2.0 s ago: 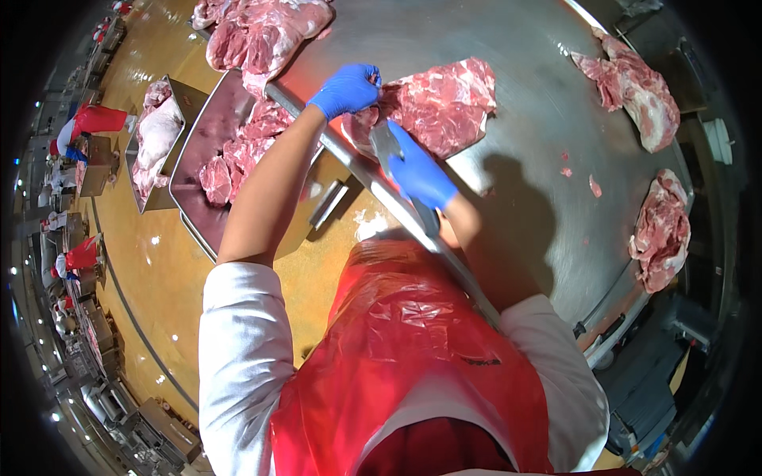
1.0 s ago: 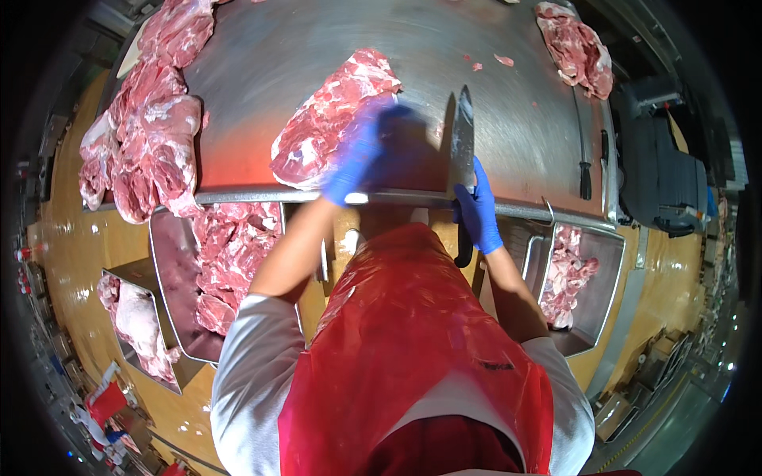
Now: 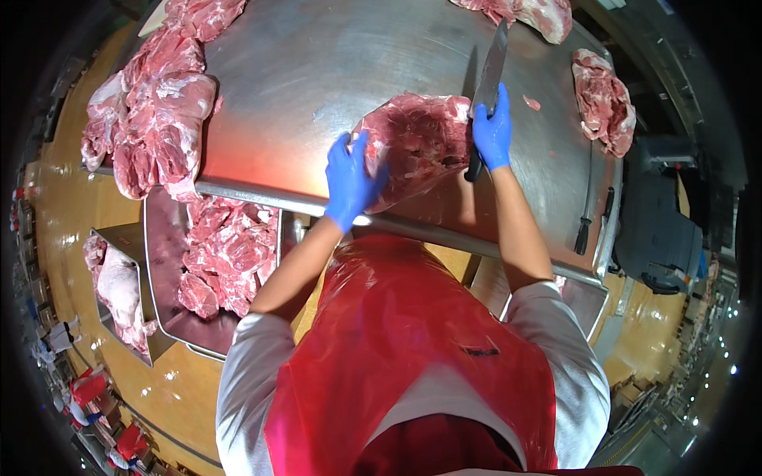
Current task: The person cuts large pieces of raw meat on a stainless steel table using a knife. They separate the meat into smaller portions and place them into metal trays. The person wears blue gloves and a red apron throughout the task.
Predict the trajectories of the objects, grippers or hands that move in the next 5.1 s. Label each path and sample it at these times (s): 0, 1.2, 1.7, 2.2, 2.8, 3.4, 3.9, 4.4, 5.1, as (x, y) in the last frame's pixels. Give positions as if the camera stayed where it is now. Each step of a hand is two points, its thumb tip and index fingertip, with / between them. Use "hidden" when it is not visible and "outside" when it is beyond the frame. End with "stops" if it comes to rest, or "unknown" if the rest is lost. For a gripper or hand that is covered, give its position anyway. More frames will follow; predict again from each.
large black-handled butcher knife: (487, 95) (411, 154) (408, 158) (401, 156) (404, 168) (411, 146) (406, 118) (429, 236) (392, 111)
medium oval cut of raw meat: (413, 145) (424, 120) (418, 116) (422, 112) (416, 112) (443, 97) (446, 107) stops
thick slice of raw meat: hidden hidden hidden hidden hidden (365, 103) (373, 93) (368, 113) (357, 132)
left hand: (385, 170)/(373, 141) (385, 173)/(374, 139) (385, 168)/(375, 136) (375, 164)/(362, 137) (363, 147)/(344, 125) (379, 115)/(362, 113) (387, 107)/(346, 93) (373, 119)/(363, 101) (361, 144)/(346, 116)
right hand: (483, 109)/(503, 86) (404, 174)/(411, 168) (409, 178)/(416, 167) (410, 194)/(416, 188) (414, 198)/(418, 194) (420, 176)/(423, 173) (411, 159)/(416, 157) (436, 232)/(429, 255) (401, 115)/(392, 133)

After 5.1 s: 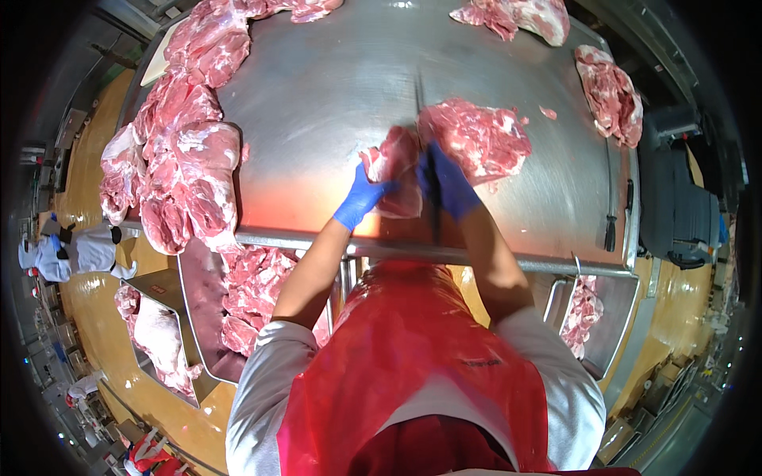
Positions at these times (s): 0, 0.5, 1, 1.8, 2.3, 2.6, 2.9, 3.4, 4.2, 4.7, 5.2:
large black-handled butcher knife: (429, 149) (494, 200) (542, 244) (463, 182) (443, 172) (446, 165) (486, 140) (449, 159) (538, 201) (433, 203) (372, 194)
medium oval cut of raw meat: (479, 140) (479, 140) (479, 140) (479, 140) (479, 140) (479, 140) (470, 118) (474, 115) (465, 125) (383, 216) (247, 317)
thick slice of raw meat: (395, 170) (559, 211) hidden hidden hidden hidden hidden hidden hidden hidden hidden
left hand: (401, 183)/(381, 155) (537, 234)/(538, 221) (466, 239)/(468, 232) (394, 222)/(394, 218) (426, 184)/(424, 179) (404, 189)/(403, 186) (425, 146)/(408, 143) (423, 155)/(416, 153) (482, 93)/(472, 84) (348, 227)/(348, 210) (305, 291)/(306, 290)
right hand: (437, 151)/(432, 171) (526, 263)/(515, 271) (531, 266)/(528, 266) (480, 198)/(485, 194) (475, 205)/(468, 200) (469, 190)/(467, 183) (499, 171)/(497, 167) (468, 187)/(466, 179) (531, 212)/(526, 216) (420, 177)/(415, 181) (398, 215)/(400, 213)

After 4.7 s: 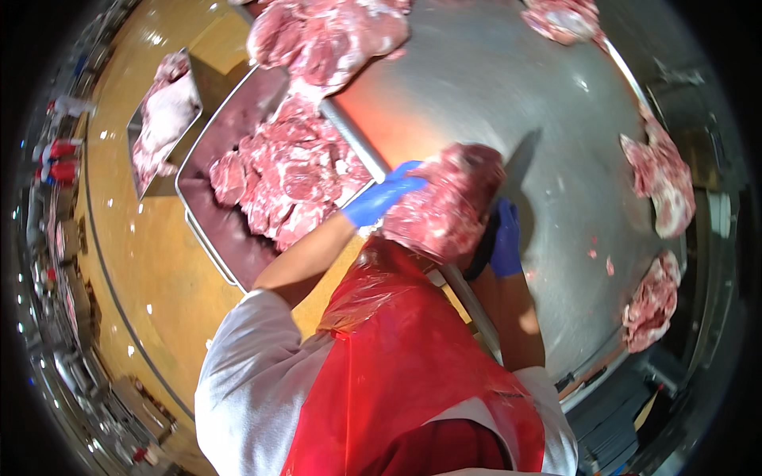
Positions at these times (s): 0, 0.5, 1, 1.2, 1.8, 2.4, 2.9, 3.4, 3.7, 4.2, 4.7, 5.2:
large black-handled butcher knife: (488, 232) (452, 178) (577, 320) (570, 322) (578, 318) (589, 314) (585, 300) (596, 279) (627, 236) (625, 216) (629, 222) (602, 267)
medium oval cut of raw meat: (444, 202) (245, 164) stops
large irregular slab of raw meat: (661, 178) (661, 178) (661, 178) (665, 187) (662, 186) (553, 235) (557, 231) (561, 238) (573, 238) (561, 214) (574, 222) (581, 217)
left hand: (419, 183)/(428, 171) (320, 193)/(322, 193) (639, 223)/(652, 208) (653, 187)/(669, 175) (642, 186)/(644, 174) (507, 297)/(517, 287) (509, 204)/(526, 176) (539, 203)/(551, 174) (546, 202)/(555, 182) (506, 164)/(503, 163) (540, 189)/(554, 161) (496, 229)/(506, 218)
right hand: (500, 205)/(493, 204) (456, 213)/(456, 213) (567, 323)/(560, 321) (558, 326)/(551, 325) (566, 317)/(562, 317) (582, 315)/(573, 311) (585, 299)/(577, 295) (591, 280)/(586, 275) (624, 238)/(617, 233) (621, 219)/(622, 218) (628, 217)/(629, 216) (590, 272)/(586, 272)

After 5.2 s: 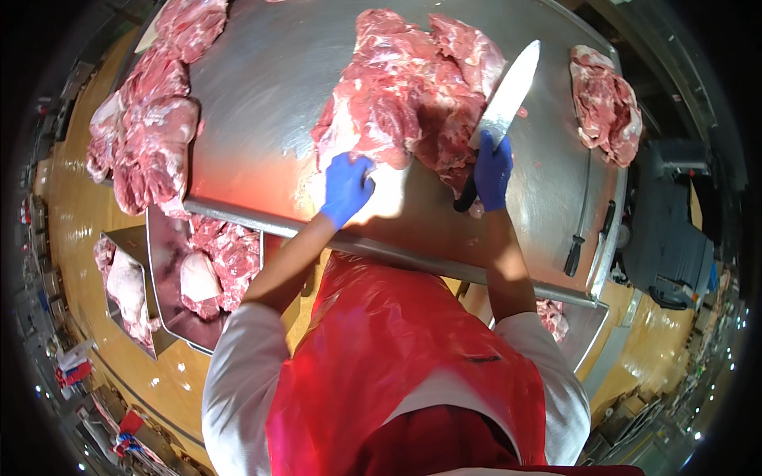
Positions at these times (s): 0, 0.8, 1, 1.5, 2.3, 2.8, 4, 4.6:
large black-handled butcher knife: (498, 119) (420, 209) (371, 136) (367, 108) (337, 84) (332, 135) (383, 271) (485, 292)
large irregular slab of raw meat: (411, 101) (392, 106) (407, 105) (411, 98) (403, 92) (385, 120) stops
ragged fatty meat trimming: hidden hidden hidden (301, 129) (305, 119) (302, 118) (320, 204) hidden
left hand: (366, 178)/(365, 162) (324, 161)/(324, 161) (320, 157)/(324, 159) (341, 145)/(346, 124) (333, 91)/(334, 74) (298, 93)/(302, 88) (356, 178)/(372, 156) (452, 210)/(461, 194)
right hand: (487, 135)/(488, 138) (430, 240)/(426, 206) (393, 192)/(384, 153) (379, 177)/(380, 142) (333, 110)/(346, 79) (337, 163)/(345, 126) (394, 289)/(395, 252) (468, 305)/(470, 302)

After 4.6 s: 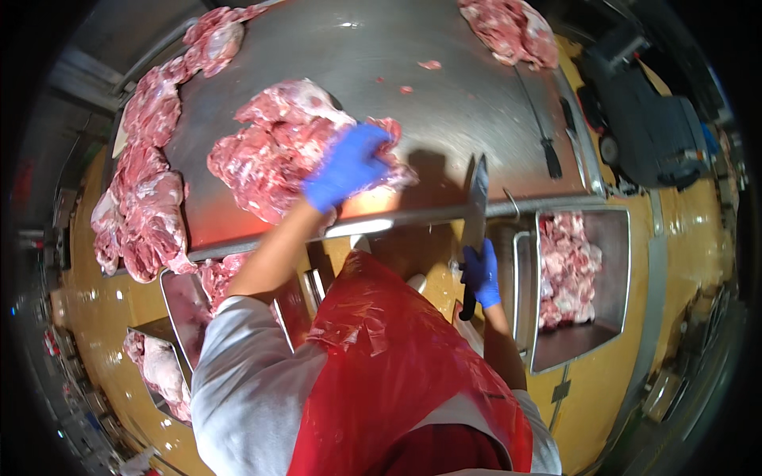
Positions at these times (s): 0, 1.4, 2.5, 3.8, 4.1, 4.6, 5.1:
large black-handled butcher knife: (474, 226) (402, 92) (352, 202) (310, 142) (336, 169) (477, 175) (360, 103)
large irregular slab of raw meat: (295, 152) (324, 132) (320, 159) (293, 162) (317, 160) (317, 160) (298, 136)
small pink flap of meat: hidden hidden hidden (267, 115) (253, 54) hidden hidden
left hand: (385, 154)/(387, 138) (330, 82)/(315, 70) (309, 88)/(309, 90) (257, 107)/(254, 105) (253, 48)/(245, 54) (364, 177)/(361, 150) (274, 137)/(257, 113)
right hand: (464, 246)/(466, 243) (397, 98)/(396, 100) (364, 209)/(357, 170) (310, 152)/(315, 124) (350, 210)/(352, 167) (461, 194)/(480, 173) (361, 134)/(374, 102)

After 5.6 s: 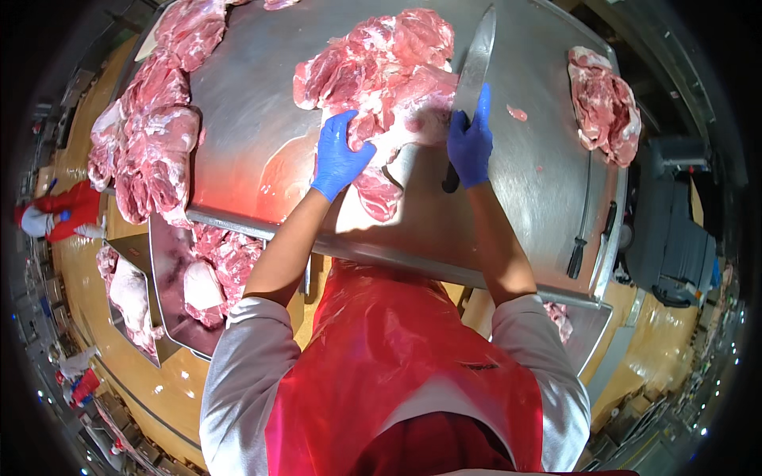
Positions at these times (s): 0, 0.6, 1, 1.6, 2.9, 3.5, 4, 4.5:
large black-handled butcher knife: (470, 89) (412, 148) (425, 173) (450, 120) (394, 141) (395, 144) (464, 167) (423, 123)
large irregular slab of raw meat: (381, 98) (380, 93) (375, 94) (366, 100) (354, 119) (365, 116) (362, 123) (377, 124)
left hand: (371, 148)/(357, 116) (360, 135)/(357, 117) (324, 120)/(328, 110) (391, 185)/(394, 154) (360, 122)/(332, 80) (363, 107)/(338, 75) (301, 80)/(304, 74) (356, 100)/(345, 59)
right hand: (459, 120)/(485, 95) (429, 188)/(424, 157) (455, 215)/(449, 181) (437, 138)/(467, 114) (383, 135)/(410, 108) (391, 170)/(404, 127) (453, 176)/(489, 132) (421, 142)/(448, 99)

